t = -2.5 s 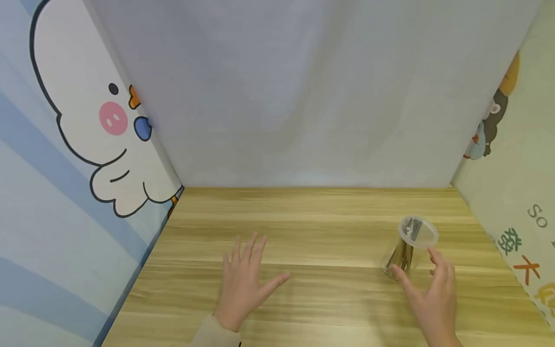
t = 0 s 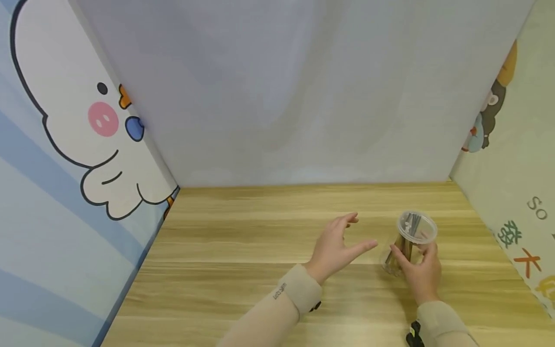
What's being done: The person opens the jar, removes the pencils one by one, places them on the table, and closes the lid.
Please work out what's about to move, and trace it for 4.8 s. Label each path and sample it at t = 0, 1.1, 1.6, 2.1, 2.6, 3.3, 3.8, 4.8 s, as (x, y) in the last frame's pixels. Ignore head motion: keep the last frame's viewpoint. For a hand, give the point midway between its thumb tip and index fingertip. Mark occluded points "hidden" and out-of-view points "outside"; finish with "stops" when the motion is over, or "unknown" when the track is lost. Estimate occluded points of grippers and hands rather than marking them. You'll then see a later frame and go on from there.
left hand: (358, 223) (398, 223) (404, 222) (404, 225) (403, 222) (403, 222) (398, 221) (404, 220)

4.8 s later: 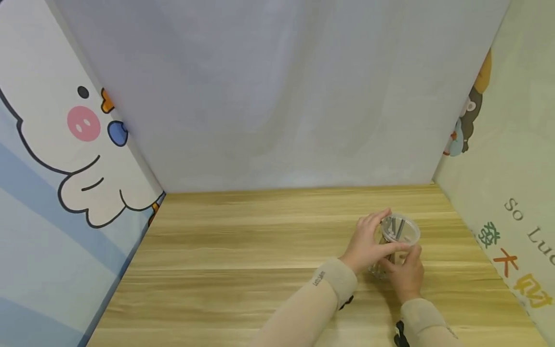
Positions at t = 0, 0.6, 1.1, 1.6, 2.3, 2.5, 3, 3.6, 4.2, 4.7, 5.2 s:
round translucent plastic lid: (401, 229) (402, 225) (389, 215) (365, 214) (343, 228) (339, 232) (331, 237) (318, 235) (300, 232) (283, 234) (266, 235)
left hand: (389, 222) (390, 219) (376, 213) (355, 210) (336, 222) (332, 225) (325, 230) (311, 229) (294, 228) (279, 229) (262, 230)

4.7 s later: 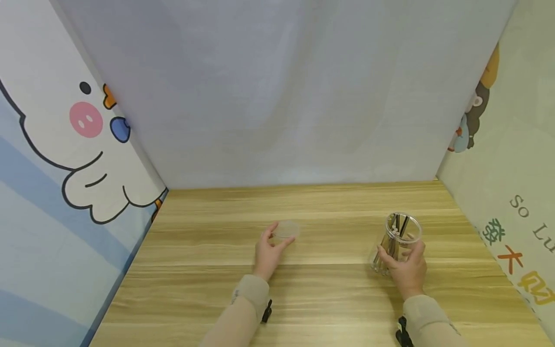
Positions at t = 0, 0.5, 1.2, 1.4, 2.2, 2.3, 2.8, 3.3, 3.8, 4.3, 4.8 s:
round translucent plastic lid: (286, 230) (268, 232) (247, 242) (242, 245) (234, 256) (233, 256) (231, 258) stops
left hand: (282, 225) (265, 227) (246, 236) (242, 239) (232, 247) (232, 248) (230, 253) (230, 254) (227, 251) (227, 242) (236, 230)

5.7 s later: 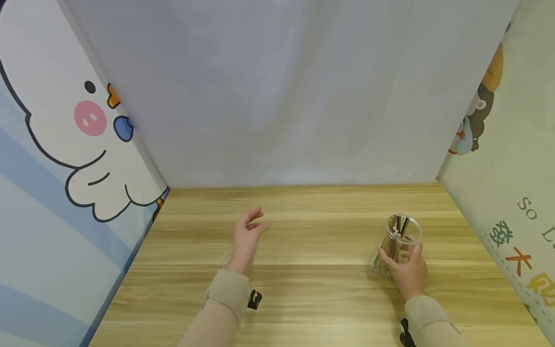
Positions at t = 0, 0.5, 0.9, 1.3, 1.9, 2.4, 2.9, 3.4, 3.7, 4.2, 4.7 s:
left hand: (264, 211) (277, 203) (294, 199) (309, 198) (333, 209) (351, 215) (372, 223) (388, 231) (391, 230) stops

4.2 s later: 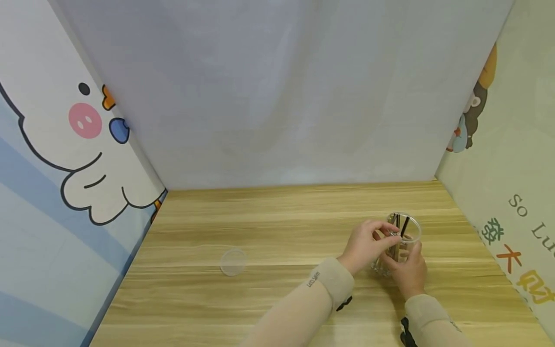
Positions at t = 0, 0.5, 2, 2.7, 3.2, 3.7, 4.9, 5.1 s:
yellow pencil with eraser: hidden hidden hidden hidden hidden (396, 238) (389, 211) (385, 207)
left hand: (390, 231) (389, 227) (385, 226) (387, 226) (389, 219) (391, 207) (367, 177) (359, 170)

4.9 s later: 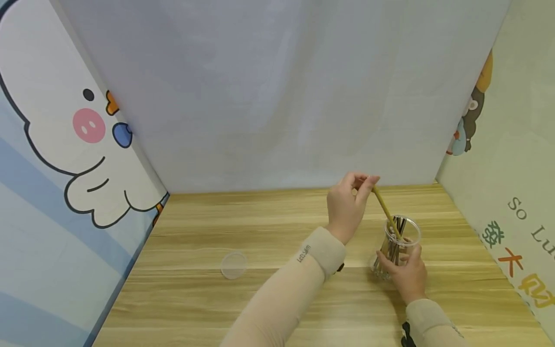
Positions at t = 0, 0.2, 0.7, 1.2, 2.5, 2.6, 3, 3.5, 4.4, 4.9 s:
yellow pencil with eraser: (387, 213) (383, 210) (364, 228) (360, 253) (358, 270) (358, 270) (356, 274) (356, 279) (354, 283) (355, 283)
left hand: (365, 179) (357, 173) (350, 179) (353, 207) (349, 231) (349, 232) (347, 236) (345, 246) (343, 252) (344, 252)

